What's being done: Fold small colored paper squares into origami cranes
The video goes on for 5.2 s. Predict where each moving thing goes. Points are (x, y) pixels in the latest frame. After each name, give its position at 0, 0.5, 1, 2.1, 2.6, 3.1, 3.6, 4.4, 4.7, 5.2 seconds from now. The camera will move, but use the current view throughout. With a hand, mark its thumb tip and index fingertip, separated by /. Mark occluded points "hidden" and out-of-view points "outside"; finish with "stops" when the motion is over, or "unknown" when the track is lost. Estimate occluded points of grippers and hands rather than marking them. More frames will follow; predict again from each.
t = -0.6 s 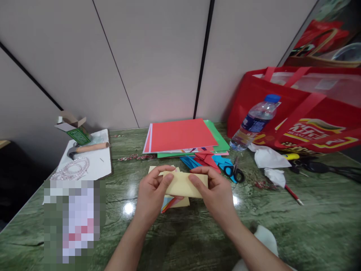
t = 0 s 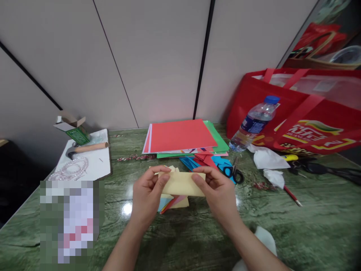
pale yellow paper square: (180, 184) (180, 183) (180, 183) (182, 191) (182, 195) (187, 178) (188, 185) (183, 185) stops
left hand: (169, 175)/(168, 172) (166, 174)/(166, 171) (167, 174)/(166, 170) (173, 178)/(174, 178) (175, 181)/(177, 178) (190, 185)/(191, 183) (188, 183)/(186, 185) (180, 182)/(177, 179) (179, 182)/(173, 184) (174, 178)/(170, 183)
right hand: (193, 176)/(194, 173) (195, 175)/(197, 173) (193, 174)/(195, 172) (187, 179)/(185, 182) (184, 184)/(183, 190) (193, 174)/(192, 178) (191, 176)/(190, 180) (188, 178)/(187, 182) stops

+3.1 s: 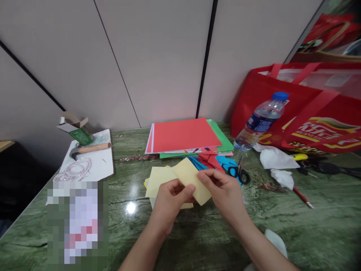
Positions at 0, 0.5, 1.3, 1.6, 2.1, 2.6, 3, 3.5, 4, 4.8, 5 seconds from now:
pale yellow paper square: (192, 179) (193, 186) (188, 186) (187, 187) (187, 188) (183, 198) (186, 201) (185, 191) (187, 187) (185, 183) (184, 182)
left hand: (196, 186)/(196, 183) (193, 184)/(191, 186) (184, 183)/(182, 180) (183, 183)/(177, 185) (178, 179)/(174, 184) (183, 182)/(183, 186) (187, 191)/(191, 189) (182, 186)/(186, 179) (180, 183)/(186, 178) (176, 181)/(181, 174) (174, 180)/(178, 172)
right hand: (198, 175)/(197, 179) (196, 176)/(195, 181) (193, 179)/(192, 183) (193, 179)/(192, 184) (193, 178)/(193, 184) (185, 187)/(185, 192) (186, 187)/(191, 187) (189, 186)/(192, 182) (187, 190)/(190, 182) (187, 190)/(192, 181) (190, 186)/(195, 178)

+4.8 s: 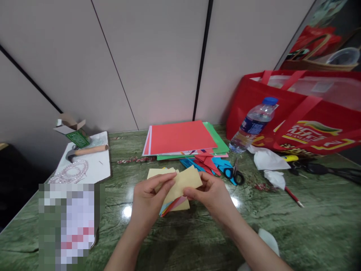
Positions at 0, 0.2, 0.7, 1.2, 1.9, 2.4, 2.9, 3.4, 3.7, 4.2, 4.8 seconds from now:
pale yellow paper square: (181, 184) (180, 183) (174, 180) (183, 177) (183, 178) (178, 170) (179, 169) (182, 177) (184, 182) (180, 177) (181, 171)
left hand: (172, 182)/(177, 175) (171, 181)/(174, 173) (167, 177)/(168, 170) (179, 186)/(172, 167) (185, 188)/(176, 176) (169, 178)/(168, 169) (176, 180)/(179, 173) (180, 185)/(186, 176) (179, 185)/(183, 173) (179, 182)/(175, 168) (172, 174)/(175, 162)
right hand: (183, 191)/(187, 182) (185, 187)/(190, 179) (192, 176)/(189, 173) (184, 187)/(187, 174) (185, 187)/(190, 170) (193, 176)/(197, 167) (194, 178)/(191, 169) (193, 181)/(186, 174) (190, 186)/(189, 187) (187, 189)/(186, 195) (186, 186)/(188, 187)

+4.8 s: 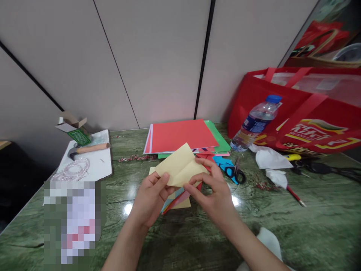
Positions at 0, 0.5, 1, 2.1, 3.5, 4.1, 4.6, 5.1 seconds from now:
pale yellow paper square: (182, 169) (189, 171) (188, 178) (188, 175) (187, 171) (186, 165) (182, 165) (181, 182)
left hand: (173, 172)/(176, 160) (184, 181)/(181, 167) (185, 183)/(180, 172) (185, 184)/(184, 177) (185, 181)/(185, 178) (186, 178)/(186, 177) (182, 177)/(181, 172) (178, 187)/(177, 185)
right hand: (187, 184)/(189, 185) (188, 182)/(192, 185) (189, 183)/(192, 183) (189, 184)/(192, 180) (185, 184)/(205, 155) (190, 180)/(207, 156) (190, 178)/(198, 163) (206, 167)/(209, 159)

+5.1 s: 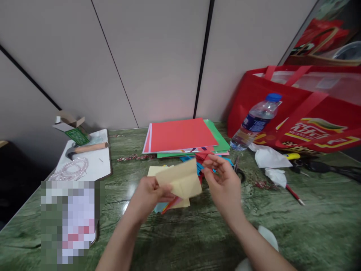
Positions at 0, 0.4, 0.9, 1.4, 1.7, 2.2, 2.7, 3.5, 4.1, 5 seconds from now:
pale yellow paper square: (180, 181) (187, 208) (185, 195) (178, 198) (178, 198) (178, 199) (178, 200) (181, 202) (180, 204) (180, 206)
left hand: (177, 187)/(176, 185) (180, 205)/(180, 209) (180, 186)/(180, 184) (175, 181)/(178, 181) (175, 182)/(177, 181) (172, 184)/(175, 180) (175, 181)/(175, 174) (179, 184)/(178, 174) (184, 189)/(182, 190) (186, 192)/(180, 194)
right hand: (205, 167)/(208, 158) (186, 186)/(186, 172) (191, 178)/(185, 174) (186, 182)/(181, 180) (192, 172)/(186, 174) (192, 171)/(187, 176) (191, 176)/(185, 179) (184, 189)/(189, 180) (183, 190)/(186, 183) (182, 193)/(185, 184)

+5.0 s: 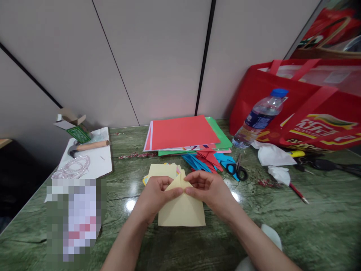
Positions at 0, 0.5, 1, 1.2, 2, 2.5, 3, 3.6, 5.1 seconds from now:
pale yellow paper square: (182, 203) (182, 202) (185, 203) (187, 204) (187, 202) (187, 205) (188, 208) (186, 202) (184, 207)
left hand: (187, 189)/(182, 191) (187, 190)/(182, 193) (188, 194)/(186, 197) (189, 195)/(187, 198) (188, 190)/(187, 192) (187, 194)/(187, 198) (189, 195)/(188, 196) (190, 191)/(187, 191) (190, 187)/(180, 194)
right hand: (183, 191)/(186, 182) (183, 190)/(187, 181) (187, 179)/(185, 183) (186, 179)/(186, 184) (187, 179)/(187, 178) (188, 179)/(186, 184) (189, 178)/(190, 184) (188, 180)/(189, 187) (185, 184)/(187, 183)

